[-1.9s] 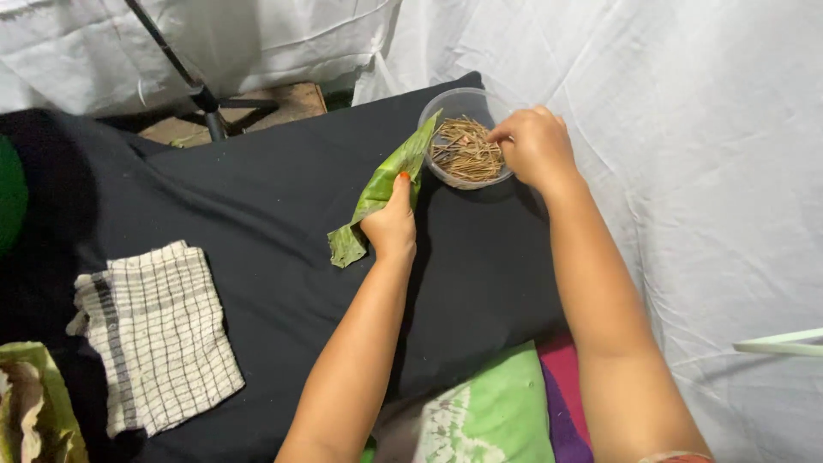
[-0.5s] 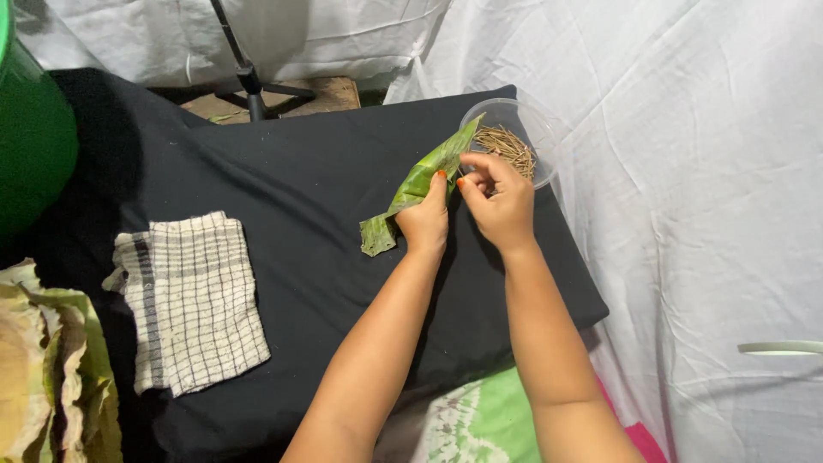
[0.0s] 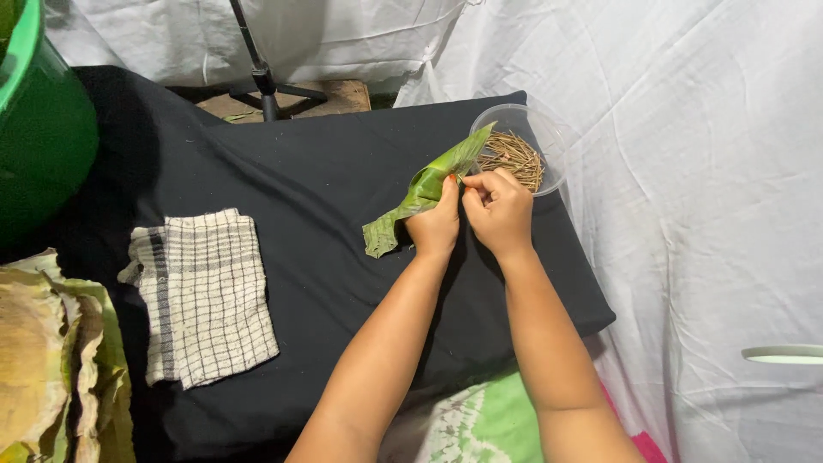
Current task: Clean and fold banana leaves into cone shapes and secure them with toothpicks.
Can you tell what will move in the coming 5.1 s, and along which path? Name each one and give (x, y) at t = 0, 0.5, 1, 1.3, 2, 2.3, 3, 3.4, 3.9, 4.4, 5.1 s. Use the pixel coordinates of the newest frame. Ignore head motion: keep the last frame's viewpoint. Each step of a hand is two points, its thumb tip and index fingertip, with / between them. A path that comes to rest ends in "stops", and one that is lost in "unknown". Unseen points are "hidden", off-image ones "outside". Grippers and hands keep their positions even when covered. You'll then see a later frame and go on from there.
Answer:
rolled banana leaf cone: (431, 184) (431, 187) (427, 182) (429, 174) (436, 174) (438, 174) (469, 182) (463, 160) (408, 135) (502, 146) (525, 165)
wooden toothpick: (462, 180) (462, 181) (456, 181) (462, 178) (459, 178) (459, 175) (482, 168) (495, 163) (437, 165) (473, 185) (481, 201)
left hand: (450, 178)/(449, 175) (453, 179)/(452, 181) (446, 178)/(444, 178) (438, 170)/(439, 167) (440, 172)/(443, 168) (445, 173)/(447, 170) (468, 188)/(475, 182) (381, 150)/(385, 142) (465, 178)/(447, 155) (477, 202)/(467, 152) (465, 221)/(484, 187)
right hand: (472, 186)/(467, 179) (472, 187)/(468, 179) (465, 185)/(463, 179) (472, 182)/(468, 175) (471, 182)/(467, 175) (469, 180)/(466, 174) (515, 160)/(512, 154) (533, 161)/(528, 153) (475, 181)/(477, 165) (509, 178)/(519, 131) (576, 162)/(535, 115)

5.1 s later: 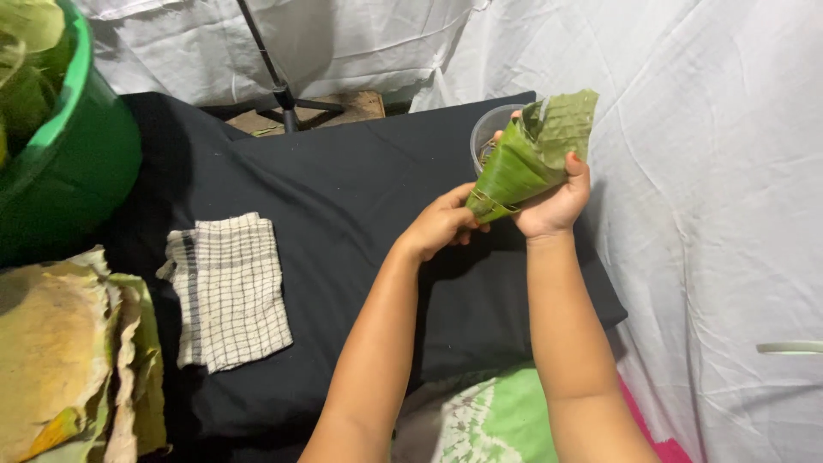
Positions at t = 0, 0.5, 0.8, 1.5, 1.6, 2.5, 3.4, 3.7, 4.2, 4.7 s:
rolled banana leaf cone: (527, 161) (459, 166) (399, 172) outside outside outside outside hidden hidden hidden
wooden toothpick: (486, 198) (428, 213) (383, 218) hidden hidden hidden hidden hidden hidden hidden
green plastic basin of leaf cones: (58, 135) (58, 135) (58, 135) (58, 135) (58, 135) (58, 135) outside outside outside outside
left hand: (473, 219)/(491, 185) (418, 239)/(439, 205) (374, 249)/(392, 217) outside outside outside outside (10, 181)/(19, 173) outside outside
right hand: (573, 155)/(533, 113) (511, 140)/(464, 105) (458, 132)/(399, 95) outside outside outside (135, 165)/(127, 166) (154, 99)/(145, 83) (191, 87)/(188, 84) (175, 81)/(178, 84)

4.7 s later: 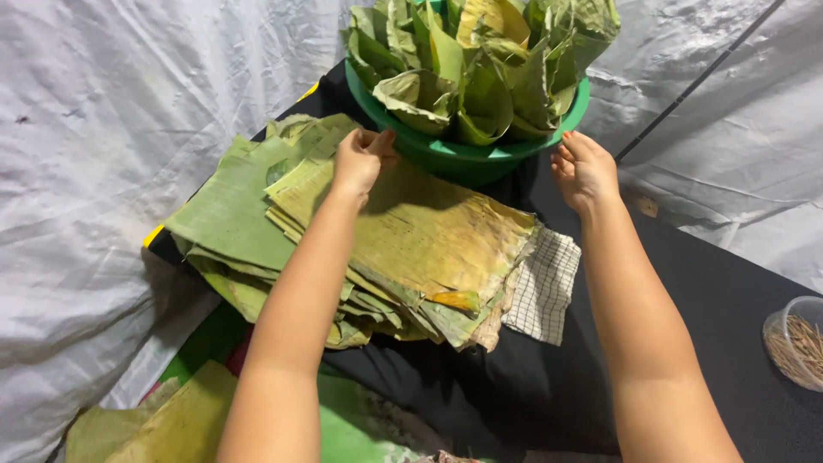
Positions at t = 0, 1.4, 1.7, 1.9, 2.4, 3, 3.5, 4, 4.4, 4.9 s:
green plastic basin of leaf cones: (468, 109) (475, 136) stops
yellowed banana leaf sheet: (405, 231) (365, 218) (228, 313) (143, 388) outside stops
green banana leaf sheet: hidden (488, 256) (425, 237) (415, 223) (420, 222) (430, 226) (410, 223) (393, 218) (425, 225) (567, 285)
left hand: (385, 127)/(382, 139) (224, 213)/(227, 204) (107, 341)/(112, 338) (80, 446)/(80, 440) outside (316, 221)/(293, 206) (287, 184)/(275, 166) (276, 202)/(268, 190) (291, 201)/(289, 183) (464, 259)/(465, 241)
right hand: (565, 133)/(562, 135) (515, 265)/(522, 242) (516, 265)/(519, 247) (518, 265)/(521, 248) (531, 258)/(534, 240) (521, 285)/(519, 271) (519, 283)/(517, 259) (472, 305)/(490, 261) (529, 313)/(541, 266) (694, 394)/(701, 363)

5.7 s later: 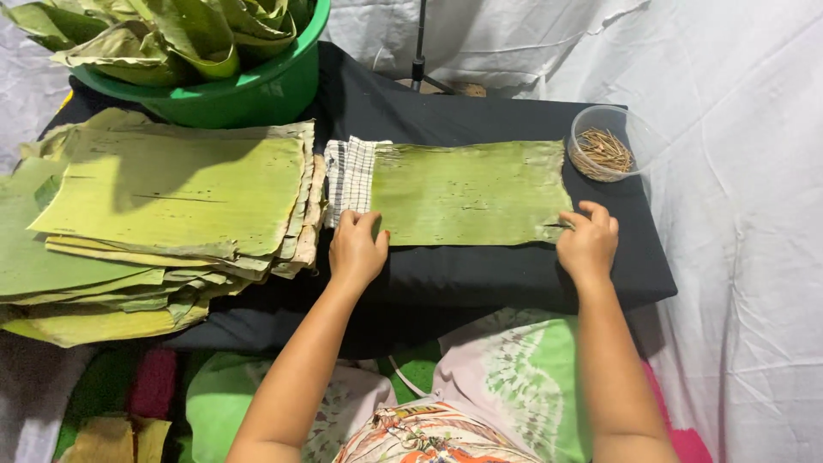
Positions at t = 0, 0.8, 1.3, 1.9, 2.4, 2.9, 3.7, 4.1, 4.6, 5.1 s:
white checkered cloth: (351, 177) (352, 181) (354, 182) (450, 165) (455, 172) (415, 152) (431, 194) (371, 175) (462, 185) (394, 167)
left hand: (384, 233)/(377, 215) (360, 215)/(342, 207) (349, 215)/(339, 209) (415, 192)/(400, 177) (490, 217)/(476, 181) (451, 191)/(438, 161) (478, 231)/(462, 196) (394, 205)/(383, 186) (473, 213)/(461, 189) (408, 199)/(392, 173)
right hand: (570, 230)/(559, 215) (496, 234)/(497, 216) stops

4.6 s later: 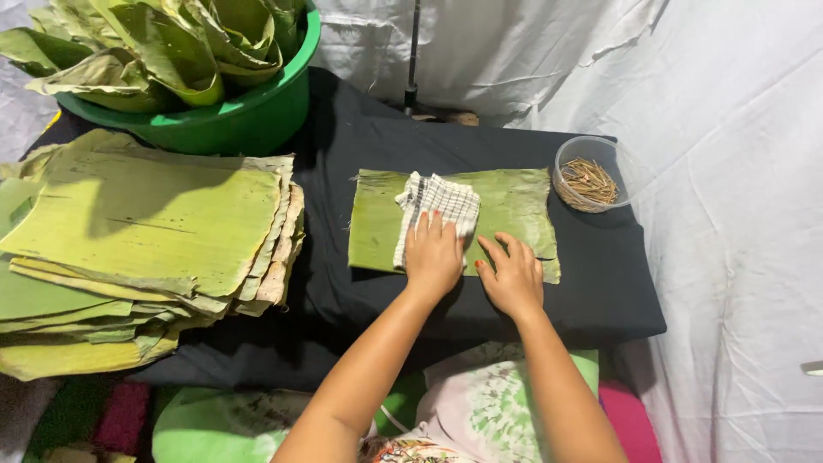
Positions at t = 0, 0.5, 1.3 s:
white checkered cloth: (437, 216) (368, 194) (398, 223)
left hand: (459, 240)/(447, 215) (394, 222)/(380, 196) (440, 259)/(432, 225)

